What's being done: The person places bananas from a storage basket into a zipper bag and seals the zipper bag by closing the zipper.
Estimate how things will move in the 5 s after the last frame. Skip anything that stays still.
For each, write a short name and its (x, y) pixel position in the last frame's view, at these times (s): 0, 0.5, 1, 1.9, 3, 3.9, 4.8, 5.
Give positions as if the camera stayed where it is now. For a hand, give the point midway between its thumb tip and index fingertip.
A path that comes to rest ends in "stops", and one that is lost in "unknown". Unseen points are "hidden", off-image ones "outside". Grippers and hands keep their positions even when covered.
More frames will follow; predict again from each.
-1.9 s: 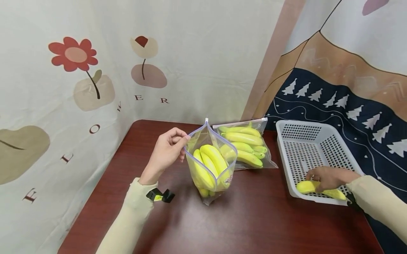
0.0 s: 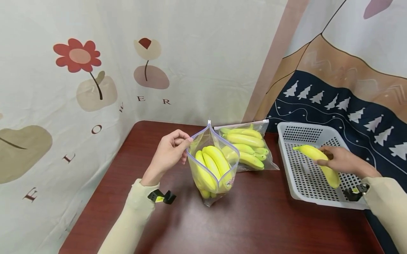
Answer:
yellow banana: (321, 159) (311, 147) (291, 140) (242, 130) (215, 155) (207, 163) hidden hidden
cartoon-printed zipper bag with purple seal: (213, 168) (213, 168) (214, 169) (213, 168) (213, 170) (212, 168) (201, 168) (200, 170)
right hand: (311, 158) (303, 142) (282, 134) (236, 127) (207, 152) (226, 156) (211, 132) (206, 136)

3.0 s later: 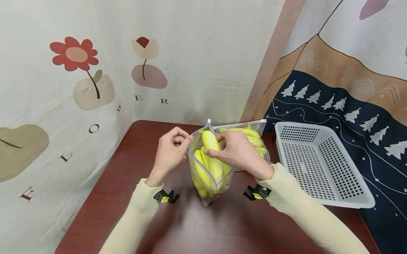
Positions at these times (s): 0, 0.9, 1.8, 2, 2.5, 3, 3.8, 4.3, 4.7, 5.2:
yellow banana: (213, 154) (206, 162) hidden hidden hidden hidden hidden hidden hidden hidden
cartoon-printed zipper bag with purple seal: (211, 169) (210, 168) (198, 168) (197, 170) (198, 166) (191, 159) (208, 169) (215, 174) (216, 174) (218, 175)
left hand: (185, 139) (183, 139) (184, 140) (183, 141) (179, 191) (156, 182) (163, 151) (175, 151) (180, 146) (215, 143)
right hand: (205, 151) (224, 155) (209, 132) (204, 136) (206, 131) (211, 127) (239, 141) (247, 151) stops

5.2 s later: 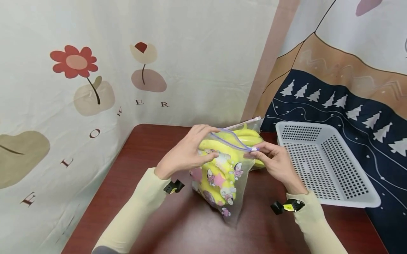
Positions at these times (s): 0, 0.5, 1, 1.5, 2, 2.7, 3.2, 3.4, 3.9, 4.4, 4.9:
cartoon-printed zipper bag with purple seal: (218, 176) (221, 179) (227, 178) (227, 177) (229, 178) (229, 176) (232, 176) (233, 176) (235, 178) (233, 175) (231, 177)
left hand: (214, 144) (234, 152) (235, 155) (242, 157) (237, 155) (240, 153) (236, 153) (239, 153) (239, 154) (228, 153) (216, 155)
right hand: (246, 152) (243, 153) (245, 151) (246, 155) (248, 153) (250, 151) (256, 149) (254, 148) (248, 155) (251, 157) (258, 160)

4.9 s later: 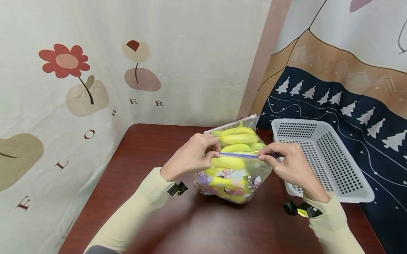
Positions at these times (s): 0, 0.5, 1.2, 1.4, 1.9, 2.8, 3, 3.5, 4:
cartoon-printed zipper bag with purple seal: (227, 176) (228, 176) (227, 175) (228, 174) (227, 172) (215, 169) (206, 166) (190, 155) hidden
left hand: (211, 154) (199, 153) (185, 152) (187, 151) (186, 149) (189, 169) (179, 164) (163, 149) unknown
right hand: (254, 158) (257, 156) (260, 155) (260, 153) (236, 182) (223, 172) (214, 167) (198, 152) unknown

